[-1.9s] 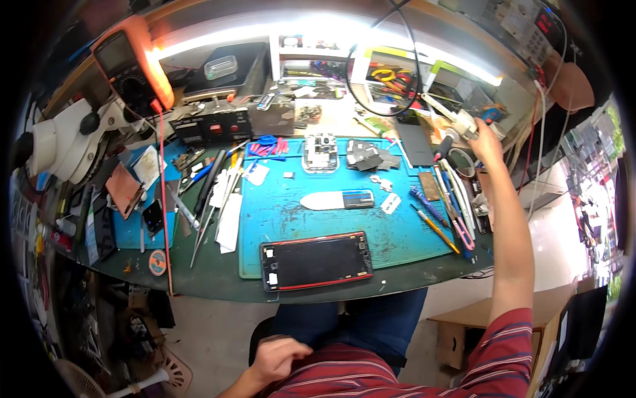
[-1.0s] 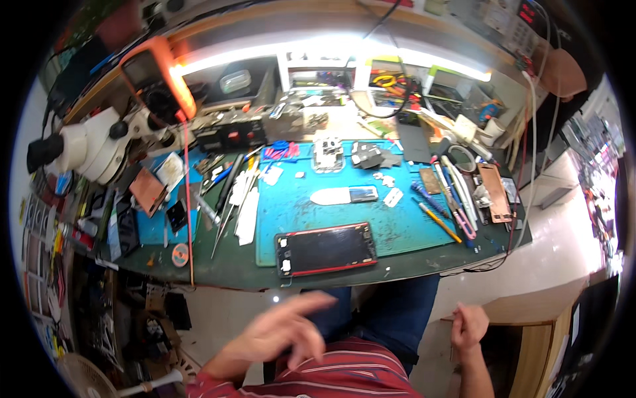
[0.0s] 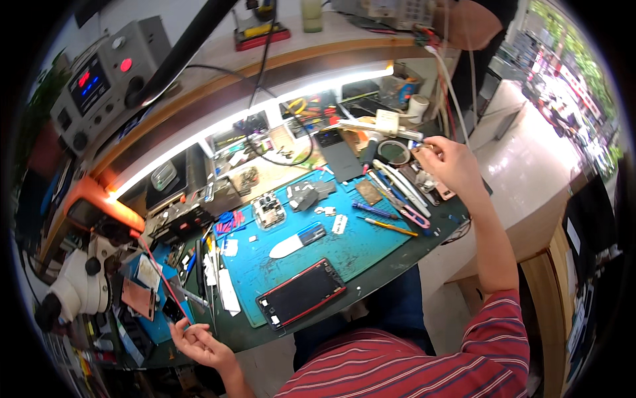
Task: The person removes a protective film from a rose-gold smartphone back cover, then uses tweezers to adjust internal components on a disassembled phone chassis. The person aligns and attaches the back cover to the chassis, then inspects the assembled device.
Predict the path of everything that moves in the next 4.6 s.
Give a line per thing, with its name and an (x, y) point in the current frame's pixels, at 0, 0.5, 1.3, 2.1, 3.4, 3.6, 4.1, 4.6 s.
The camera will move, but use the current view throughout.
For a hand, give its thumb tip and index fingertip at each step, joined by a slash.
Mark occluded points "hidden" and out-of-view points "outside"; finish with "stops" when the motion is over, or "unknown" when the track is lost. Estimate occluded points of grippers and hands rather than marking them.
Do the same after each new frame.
rose-gold phone cover panel: (138, 298) (138, 298) (184, 342) (276, 353) (289, 345) (287, 341) (276, 344) (284, 338)
left hand: (196, 331)/(170, 323) (148, 341)/(136, 339) (196, 361)/(193, 351) (240, 358)/(288, 324) (259, 351)/(296, 325) (259, 351)/(291, 326) (244, 350)/(284, 320) (250, 343)/(284, 319)
right hand: (425, 152)/(428, 143) (479, 183)/(477, 175) (416, 262)/(409, 252) (305, 360)/(297, 354) (301, 332)/(286, 326) (300, 345)/(283, 343) (307, 364)/(298, 367) (312, 347)/(302, 345)

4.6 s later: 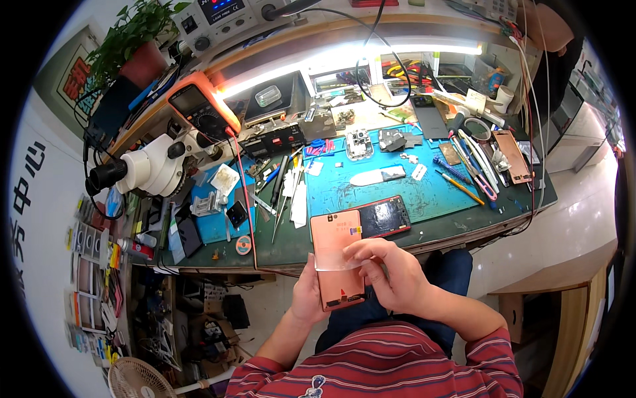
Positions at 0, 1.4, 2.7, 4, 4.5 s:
rose-gold phone cover panel: (339, 260) (342, 253) (328, 241) (308, 232) (320, 244)
clear protective backing film: (337, 258) (346, 270) (366, 265) (373, 276) (491, 233)
left hand: (306, 254)/(346, 244) (315, 241)/(355, 241) (301, 225)/(344, 227) (272, 220)/(325, 214) (285, 230)/(335, 219)
right hand: (366, 267)/(360, 256) (374, 282)/(362, 275) (397, 282)/(390, 275) (408, 284)/(404, 278) (518, 222)/(514, 218)

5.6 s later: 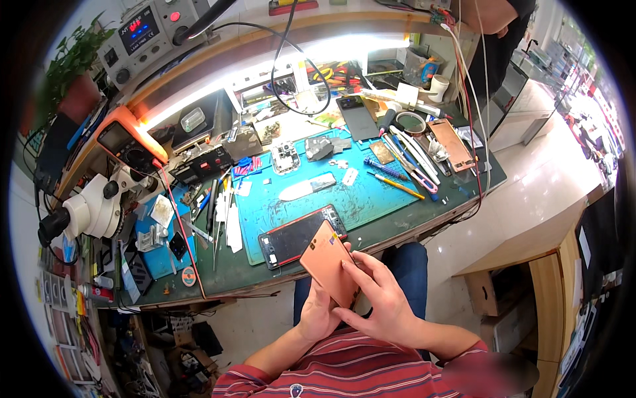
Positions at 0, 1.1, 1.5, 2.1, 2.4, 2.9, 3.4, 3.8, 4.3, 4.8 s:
rose-gold phone cover panel: (330, 264) (360, 245) (362, 263) (393, 262) (400, 260) (428, 281) (416, 272) (389, 242) (385, 226) (379, 229)
clear protective film with pull tab: hidden hidden (356, 293) (357, 281) (355, 280) hidden hidden hidden (357, 273) (355, 284)
left hand: (318, 286)/(337, 248) (372, 281)/(357, 260) (361, 276)/(358, 266) (347, 274)/(350, 271) (328, 267)/(330, 262) (330, 259)/(366, 256) (382, 292)/(405, 277) (378, 271)/(383, 268) (371, 279)/(373, 241) (368, 282)/(370, 270)
right hand: (341, 311)/(348, 263) (367, 297)/(371, 250) (369, 305)/(366, 258) (399, 279)/(387, 264) (403, 281)/(394, 263) (437, 279)/(427, 281) (430, 273)/(422, 270) (426, 240)/(413, 208) (392, 263)/(393, 232) (385, 268)/(392, 233)

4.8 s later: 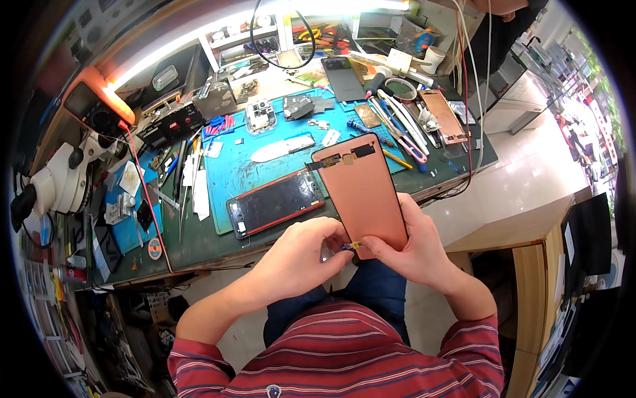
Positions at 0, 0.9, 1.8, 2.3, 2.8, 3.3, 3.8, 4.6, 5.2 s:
rose-gold phone cover panel: (362, 196) (365, 196) (374, 190) (383, 193) (396, 188) (399, 185) (417, 179) (443, 205) (340, 251)
clear protective film with pull tab: (333, 259) hidden hidden hidden hidden (360, 260) (356, 258) (112, 192) hidden
left hand: (347, 257)/(350, 242) (347, 246)/(342, 240) (353, 235)/(344, 233) (360, 230)/(352, 229) (366, 229)/(356, 230) (368, 231)/(357, 233) (348, 243)/(351, 234) (104, 205)/(106, 207) (324, 255)/(329, 238)
right hand: (368, 241)/(377, 202) (368, 236)/(381, 198) (369, 230)/(389, 191) (373, 227)/(396, 193) (378, 226)/(400, 195) (384, 224)/(398, 196) (404, 213)/(420, 182) (423, 236)/(437, 207) (345, 286)/(345, 251)

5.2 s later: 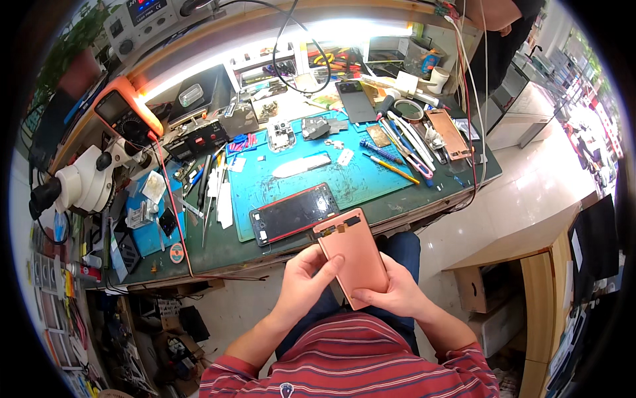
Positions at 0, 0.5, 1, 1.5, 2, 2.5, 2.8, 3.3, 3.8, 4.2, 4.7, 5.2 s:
rose-gold phone cover panel: (353, 258) (354, 254) (352, 252) (343, 283) (373, 276) (409, 273) (444, 207) (435, 167) (443, 177) (442, 167) (449, 177) (451, 179)
left hand: (339, 261)/(343, 246) (337, 259)/(348, 260) (342, 256)/(349, 251) (326, 285)/(339, 285) (337, 311)/(350, 305) (338, 292)/(348, 280) (236, 281)/(237, 275) (192, 274)/(197, 259) (190, 269)/(195, 259) (187, 270)/(192, 256) (155, 247)/(163, 241) (255, 222)/(253, 197)
right hand: (357, 290)/(358, 259) (368, 255)/(360, 255) (366, 255)/(357, 253) (396, 281)/(389, 255) (361, 315)/(382, 265) (439, 299)/(381, 278) (469, 244)/(420, 207) (465, 203)/(425, 166) (465, 215)/(429, 174) (468, 192)/(431, 167) (479, 201)/(435, 173) (480, 197)/(436, 175)

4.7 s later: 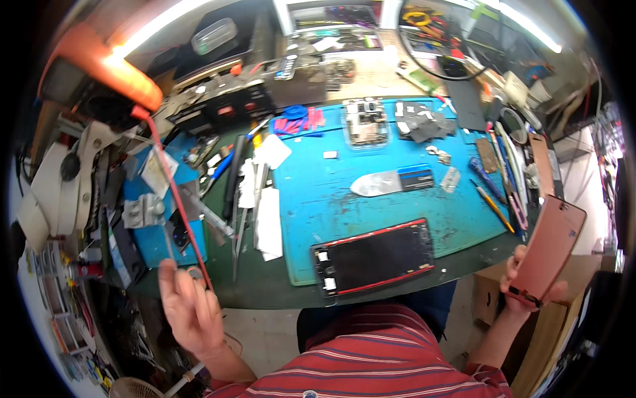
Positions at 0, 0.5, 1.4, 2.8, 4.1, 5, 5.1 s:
rose-gold phone cover panel: (548, 250) (550, 245) (551, 262) (548, 231) (434, 219) stops
red and black phone chassis: (373, 258) (373, 258) (376, 256) (370, 199) (313, 219) (354, 204) (356, 207)
slim white hand tool: hidden hidden hidden hidden (524, 170) (527, 148) (529, 148)
left hand: (165, 298)/(176, 291) (319, 265)/(319, 229) (372, 269)/(351, 229) (325, 162)/(381, 162) (254, 200)/(320, 170) (305, 167)/(379, 168) (305, 169)/(379, 170)
right hand: (561, 290)/(534, 233) (562, 284)/(531, 232) (559, 297)/(528, 241) (556, 263)/(515, 207) (464, 195)/(465, 186) (532, 132)/(533, 120) (537, 131)/(536, 119)

